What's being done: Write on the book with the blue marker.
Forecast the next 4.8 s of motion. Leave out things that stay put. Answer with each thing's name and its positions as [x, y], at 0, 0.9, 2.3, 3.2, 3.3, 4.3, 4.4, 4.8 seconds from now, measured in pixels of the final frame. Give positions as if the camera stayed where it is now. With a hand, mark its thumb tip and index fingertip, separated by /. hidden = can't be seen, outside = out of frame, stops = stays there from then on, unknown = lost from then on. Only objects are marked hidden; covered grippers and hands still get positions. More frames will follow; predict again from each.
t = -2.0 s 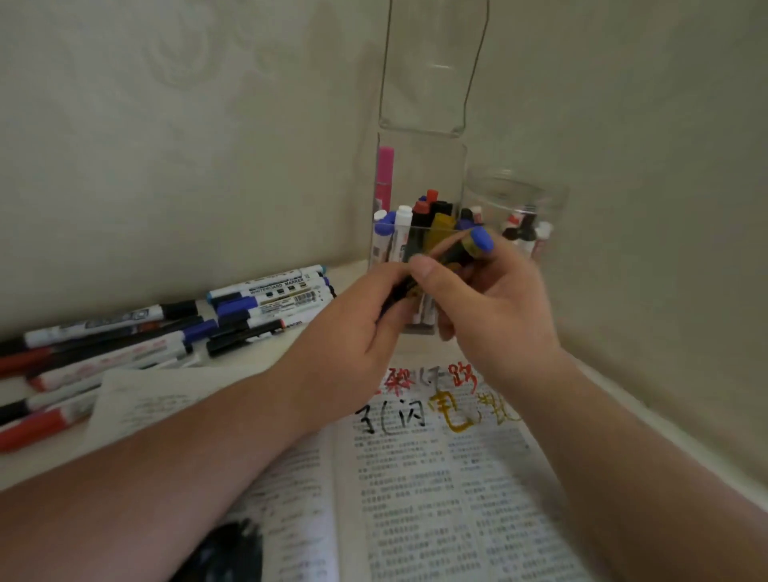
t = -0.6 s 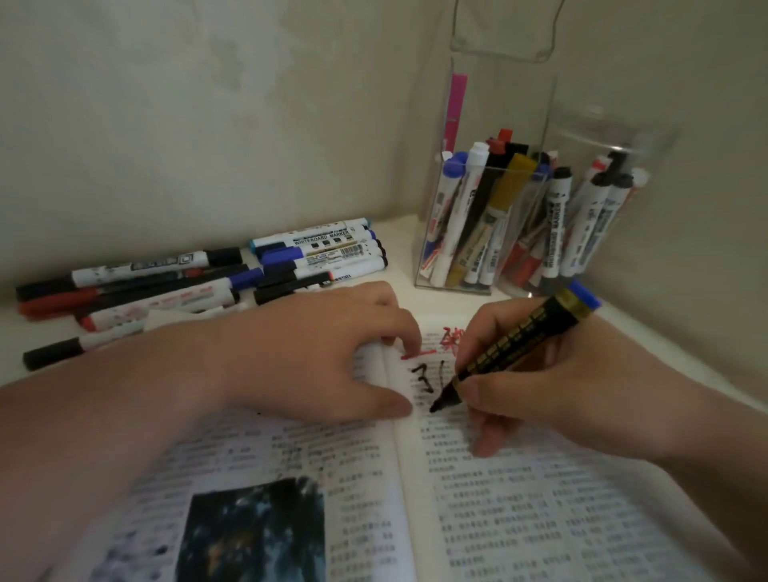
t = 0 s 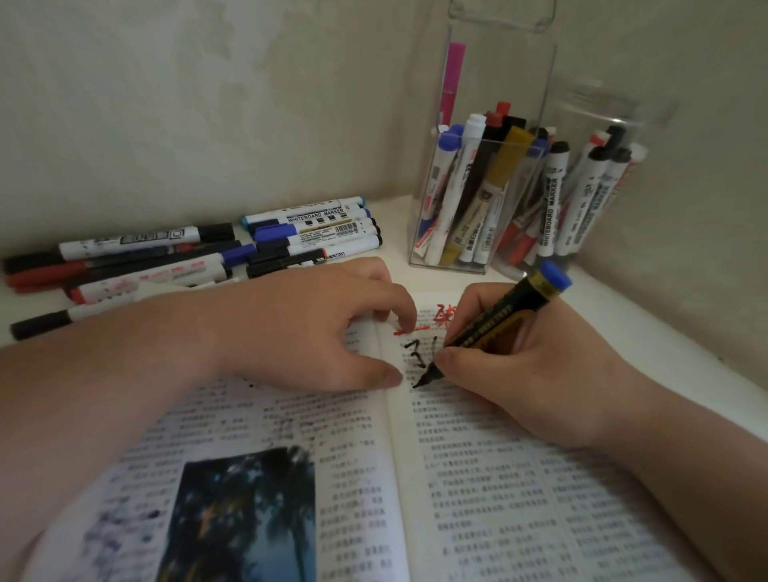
black and gold marker with blue end: [490, 326] [497, 336] [516, 321] [582, 247] [566, 257] [474, 267] [483, 251] outside
blue marker cap: hidden hidden hidden [449, 319] [455, 323] [511, 121] [518, 99] [543, 7]
left hand: [414, 373]/[428, 326] [413, 377]/[427, 328] [416, 379]/[424, 330] [465, 334]/[480, 255] [473, 339]/[489, 257] [481, 331]/[473, 322] [491, 316]/[472, 311] [481, 286]/[467, 309]
right hand: [432, 353]/[452, 354] [441, 374]/[458, 370] [459, 354]/[480, 355] [536, 273]/[520, 265] [511, 290]/[508, 283] [446, 276]/[479, 210] [463, 260]/[539, 139] outside

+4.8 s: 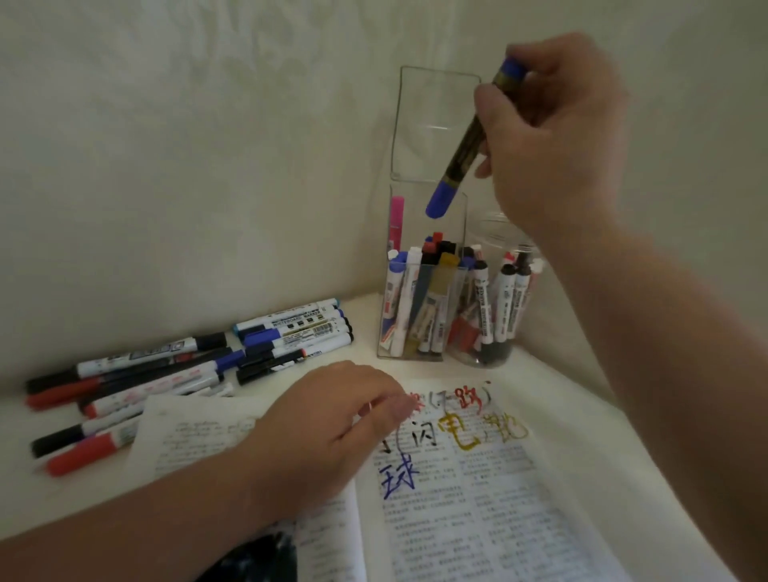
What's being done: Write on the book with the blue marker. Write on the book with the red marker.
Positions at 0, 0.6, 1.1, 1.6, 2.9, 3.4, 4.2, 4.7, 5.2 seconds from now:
black and gold marker with blue end: [475, 136] [430, 228] stops
red and white whiteboard marker: hidden hidden hidden hidden [427, 352] [433, 351] [498, 405] [499, 411] [489, 413]
red whiteboard marker cap: hidden hidden hidden hidden hidden [366, 391] [397, 414] [398, 419] [396, 442]
left hand: [412, 390]/[417, 400] [414, 399]/[407, 430] [415, 400]/[397, 429] [413, 398]/[391, 433] [399, 380]/[410, 373] [410, 385]/[419, 363] [405, 423]/[415, 398] [404, 437]/[411, 408] [409, 419]/[407, 428]
right hand: [489, 85]/[510, 62] [469, 199]/[509, 236] [455, 192]/[504, 220] [450, 226]/[502, 269] [407, 368]/[402, 355] [414, 355]/[410, 361] [447, 432]/[455, 436] [450, 448]/[450, 449] [436, 442]/[446, 447]

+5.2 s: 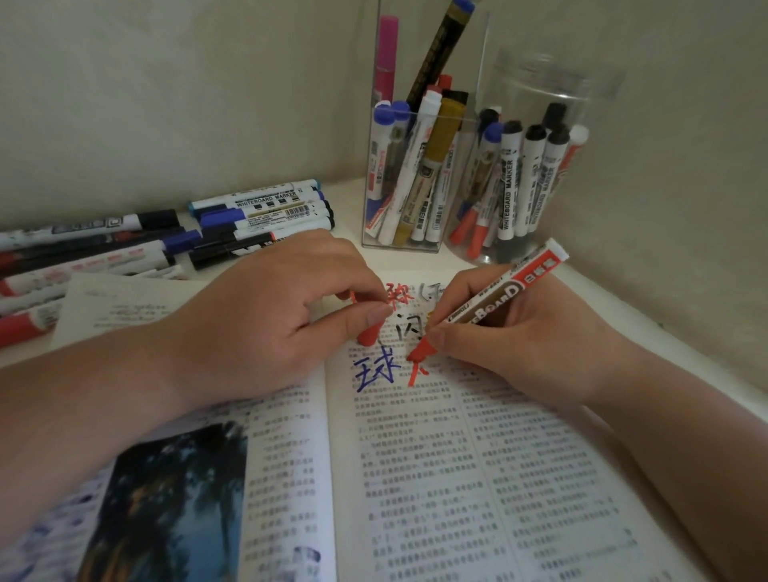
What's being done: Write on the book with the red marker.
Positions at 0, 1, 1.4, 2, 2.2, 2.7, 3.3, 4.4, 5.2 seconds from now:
red and white whiteboard marker: [488, 301] [503, 298] [509, 291] [513, 294] [513, 301] [518, 299] [530, 291] [540, 287] [456, 200]
red whiteboard marker cap: [371, 331] [374, 314] [369, 317] [376, 319] [371, 311] [373, 286] [357, 303] [381, 326] [381, 323]
left hand: [388, 304]/[386, 316] [385, 319]/[393, 301] [377, 314]/[398, 291] [384, 328]/[344, 323] [384, 314]/[369, 299] [377, 295]/[402, 246] [375, 316]/[370, 307] [392, 330]/[397, 309] [405, 336]/[414, 223]
right hand: [420, 334]/[432, 338] [446, 337]/[449, 340] [452, 328]/[454, 331] [453, 338]/[459, 339] [455, 345]/[458, 351] [466, 343]/[471, 349] [479, 330]/[479, 333] [492, 329]/[492, 332] [399, 257]/[397, 265]

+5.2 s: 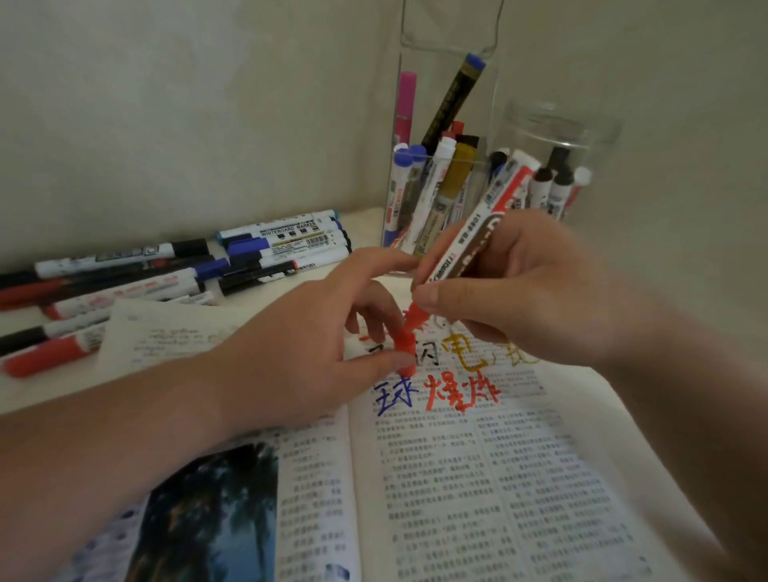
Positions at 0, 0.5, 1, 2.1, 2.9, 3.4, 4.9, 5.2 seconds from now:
red and white whiteboard marker: [472, 238] [439, 283] [420, 280] [441, 123] [435, 130] stops
left hand: [426, 363]/[436, 261] [416, 353]/[423, 253] [406, 336]/[417, 242] [404, 325]/[401, 324] [406, 337]/[403, 335] [406, 336]/[403, 332] [452, 286]/[467, 282] [456, 277]/[475, 281]
right hand: [423, 292]/[419, 298] [397, 326]/[403, 330] [388, 309]/[399, 287] [426, 33]/[469, 107] [536, 128]/[538, 151] [536, 170]/[528, 158] [456, 264]/[443, 263] [455, 242]/[446, 265]

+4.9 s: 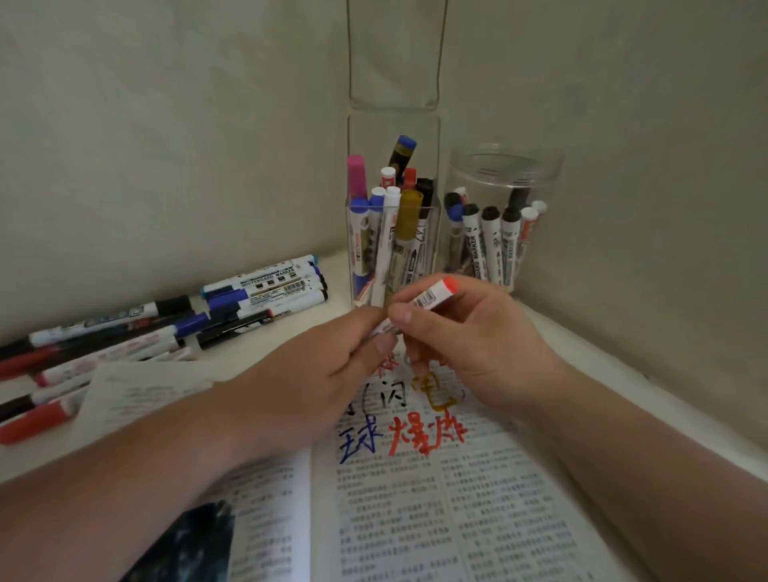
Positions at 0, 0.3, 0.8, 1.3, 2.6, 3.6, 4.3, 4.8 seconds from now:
slim white marker with red end: [410, 308] [415, 303] [505, 285] [507, 329] [546, 342] [568, 353] [569, 362] [568, 371]
small red marker cap: hidden hidden [344, 338] [367, 365] [385, 370] [390, 373] stops
left hand: [398, 331]/[420, 324] [398, 324]/[418, 326] [369, 345]/[388, 302] [355, 369]/[391, 365] [402, 383]/[401, 367] [398, 381]/[417, 361] stops
right hand: [400, 310]/[392, 308] [398, 290]/[394, 311] [468, 239]/[473, 288] [450, 370]/[447, 364] [499, 395]/[508, 386] [508, 383]/[519, 388] [511, 407]/[529, 407] [503, 418]/[514, 417]

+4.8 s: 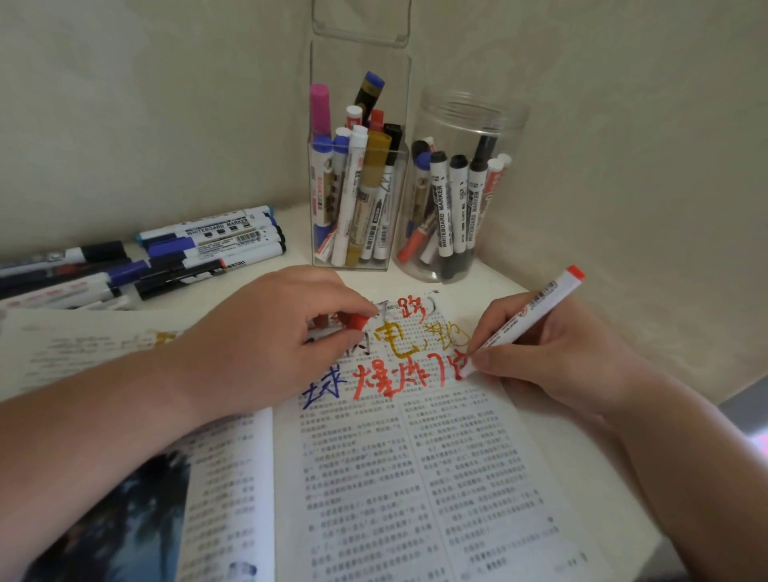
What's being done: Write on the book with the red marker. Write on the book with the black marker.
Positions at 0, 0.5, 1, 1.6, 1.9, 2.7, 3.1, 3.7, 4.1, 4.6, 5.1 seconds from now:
slim white marker with red end: [522, 320] [468, 205] [388, 237] [373, 257] [356, 263] outside [324, 80] stops
small red marker cap: [356, 322] [345, 314] [341, 311] [343, 313] [350, 243] [369, 36] hidden hidden hidden hidden hidden
all-black marker: hidden hidden hidden hidden hidden hidden hidden hidden [456, 27] [409, 192] [371, 282]
left hand: [362, 329]/[380, 307] [361, 327]/[355, 236] [356, 321]/[345, 215] [360, 319]/[351, 224] [363, 316]/[352, 220] [328, 277]/[333, 239] [328, 278]/[336, 249] [332, 288]/[340, 273] [328, 279]/[336, 263] [307, 234]/[302, 250] [326, 339]/[321, 322]
right hand: [463, 362]/[474, 360] [397, 237]/[409, 264] [344, 269]/[357, 266] [333, 286]/[346, 289] [324, 295]/[329, 296] outside outside [379, 82]/[424, 161] outside [348, 247]/[341, 266] [317, 317]/[325, 307]

